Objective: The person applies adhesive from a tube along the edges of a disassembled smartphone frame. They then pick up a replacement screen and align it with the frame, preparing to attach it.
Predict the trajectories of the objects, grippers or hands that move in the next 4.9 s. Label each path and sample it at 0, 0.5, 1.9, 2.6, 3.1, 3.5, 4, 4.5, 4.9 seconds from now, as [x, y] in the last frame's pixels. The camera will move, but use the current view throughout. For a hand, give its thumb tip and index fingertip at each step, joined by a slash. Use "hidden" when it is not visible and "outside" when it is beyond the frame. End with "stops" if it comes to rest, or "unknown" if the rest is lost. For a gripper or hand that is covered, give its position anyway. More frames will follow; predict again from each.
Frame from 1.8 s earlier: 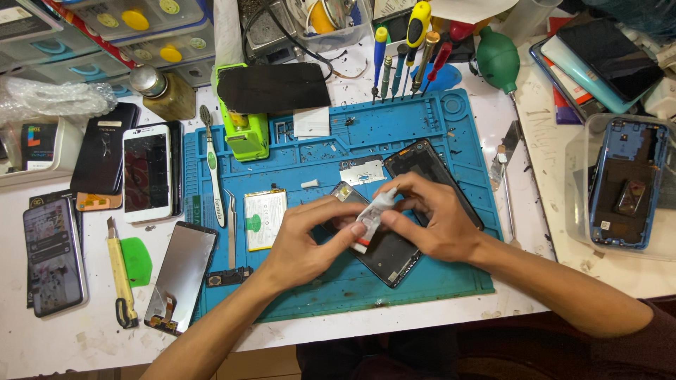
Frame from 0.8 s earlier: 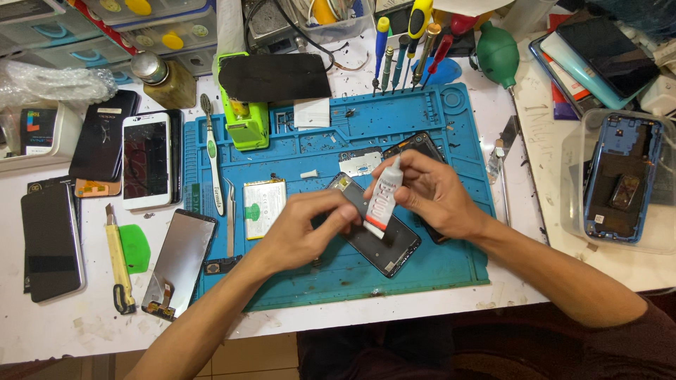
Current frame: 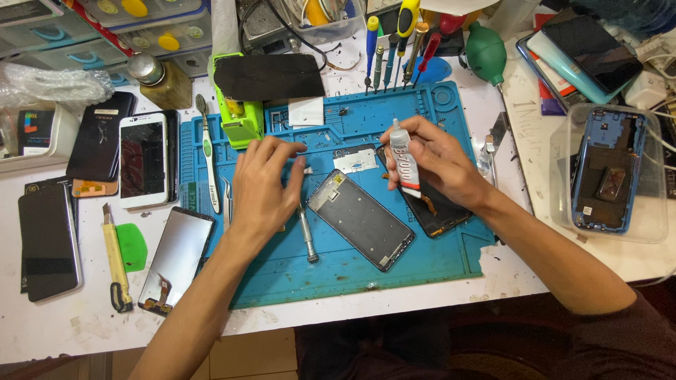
B-7000 glue tube: [405, 161] [395, 184] [379, 198] [379, 197] [380, 197] [378, 198] [375, 204] [376, 205] [381, 218]
small white glue cap: [307, 170] [309, 161] [337, 196] [337, 194] [338, 195] [338, 195] [349, 203] [351, 206] [355, 217]
left hand: [298, 159]/[305, 152] [314, 163]/[317, 155] [337, 194]/[342, 189] [336, 193]/[341, 187] [337, 192]/[342, 188] [338, 193]/[343, 189] [345, 198]/[344, 197] [349, 203]/[351, 202] [360, 219]/[347, 219]
right hand: [411, 142]/[384, 136] [394, 170]/[363, 155] [386, 187]/[351, 186] [386, 187]/[351, 186] [387, 186]/[352, 185] [380, 192]/[351, 176] [373, 202]/[350, 176] [373, 199]/[349, 178] [374, 204]/[347, 181]

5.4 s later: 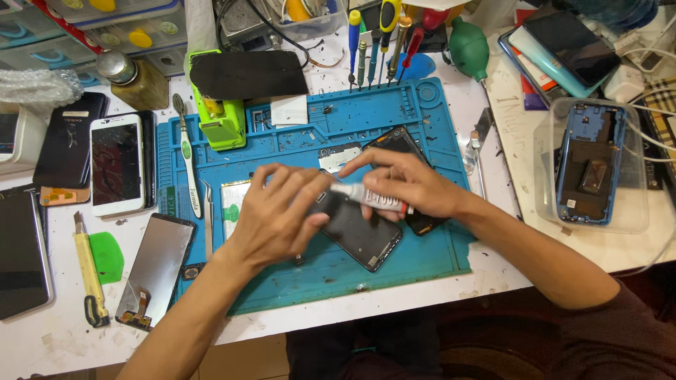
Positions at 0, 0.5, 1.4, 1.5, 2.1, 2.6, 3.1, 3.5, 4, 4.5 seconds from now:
B-7000 glue tube: [378, 198] [453, 84] hidden hidden [471, 120] stops
small white glue cap: [339, 188] hidden hidden hidden [449, 96] stops
dark grey phone frame: [356, 225] [356, 225] [356, 225] [356, 225] [356, 225] [356, 225] [356, 225] [356, 225] [356, 225] [336, 216]
left hand: [330, 217]/[333, 178] [312, 170]/[307, 153] [300, 168]/[301, 165] [304, 167]/[303, 164] [294, 155]/[301, 147] [253, 155]/[269, 184] [276, 165]/[280, 193] [283, 183]/[269, 207] [288, 233]/[267, 255] [285, 233]/[271, 255]
right hand: [366, 181]/[339, 173] [459, 95]/[455, 71] [468, 113]/[467, 86] [458, 122]/[465, 85] [406, 124]/[412, 134] [394, 139]/[415, 156] [373, 162]/[384, 170] [351, 176]/[365, 181] [333, 237]/[332, 166] [341, 250]/[330, 172]

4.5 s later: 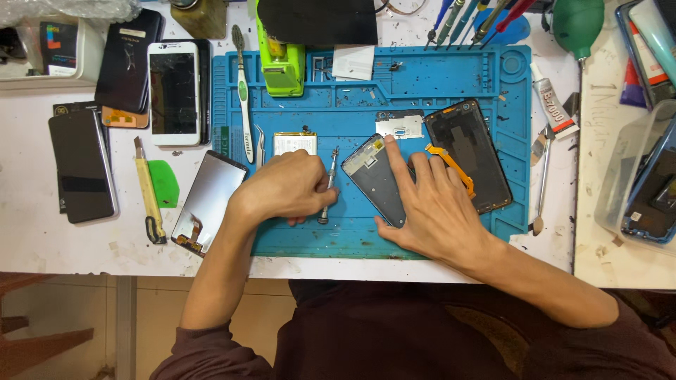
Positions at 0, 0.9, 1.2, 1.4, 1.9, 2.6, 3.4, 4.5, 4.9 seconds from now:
dark grey phone frame: [382, 184] [379, 181] [388, 185] [389, 173] [396, 145] [425, 116] [452, 122] [403, 169] [405, 170]
silver precision screwdriver: [331, 184] [331, 184] [331, 198] [345, 215] [355, 208] [355, 208] [349, 204] [337, 158] [337, 158]
left hand: [332, 194]/[316, 212] [328, 173]/[336, 158] [334, 140]/[354, 128] [338, 98]/[373, 117] [353, 108]/[374, 121] [360, 125]/[386, 107] [342, 205]/[326, 206] [124, 126]/[120, 178] [209, 226]/[168, 204]
right hand: [382, 218]/[387, 140] [378, 219]/[396, 132] [397, 226]/[401, 126] [409, 212]/[400, 114] [420, 199]/[460, 79] [508, 112]/[446, 95] [528, 107]/[447, 76] [444, 193]/[395, 125] [447, 195]/[398, 124]

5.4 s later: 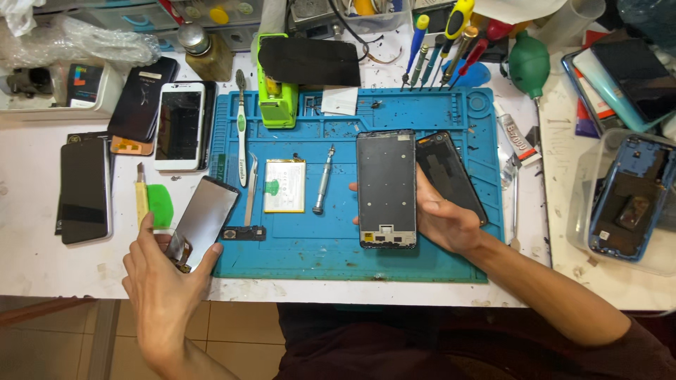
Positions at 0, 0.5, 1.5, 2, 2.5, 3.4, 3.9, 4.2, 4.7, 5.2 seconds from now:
dark grey phone frame: [387, 189] [392, 187] [416, 151] [423, 150] [441, 141] [433, 155] [414, 166] [410, 163] [410, 161] [402, 172]
silver-backed replacement screen with flex cable: [201, 225] [159, 230] [291, 130] [334, 170] [349, 162] [366, 166] [364, 169] [372, 180] stops
left hand: [217, 247]/[147, 215] [174, 234]/[167, 217] [292, 152]/[299, 92] [355, 211]/[327, 138] [364, 193]/[331, 126] [380, 194]/[349, 133] [378, 194]/[353, 134] [382, 205]/[365, 147] [388, 206]/[362, 145] [388, 206]/[363, 143]
right hand: [423, 204]/[383, 149] [430, 207]/[385, 151] [445, 157]/[402, 127] [447, 166]/[409, 125] [459, 161]/[437, 118] [437, 191]/[429, 153] [417, 196]/[407, 171] [413, 199]/[406, 165] [412, 195]/[405, 156] [403, 203]/[394, 161]

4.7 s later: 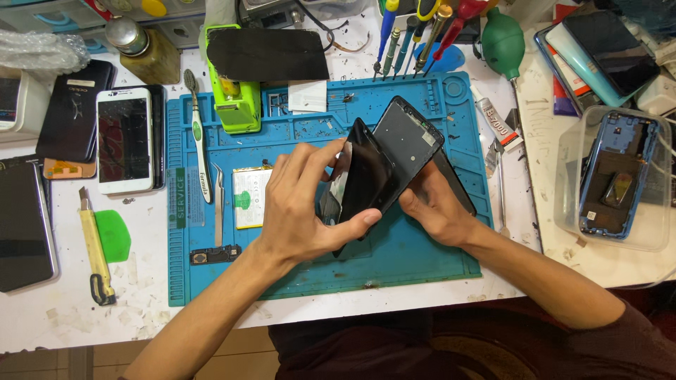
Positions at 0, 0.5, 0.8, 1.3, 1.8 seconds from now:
dark grey phone frame: [396, 156] [388, 169] stops
right hand: [402, 194]/[389, 151] [393, 204]/[378, 158] [392, 205]/[373, 158] [392, 208]/[375, 165] [389, 209]/[373, 166]

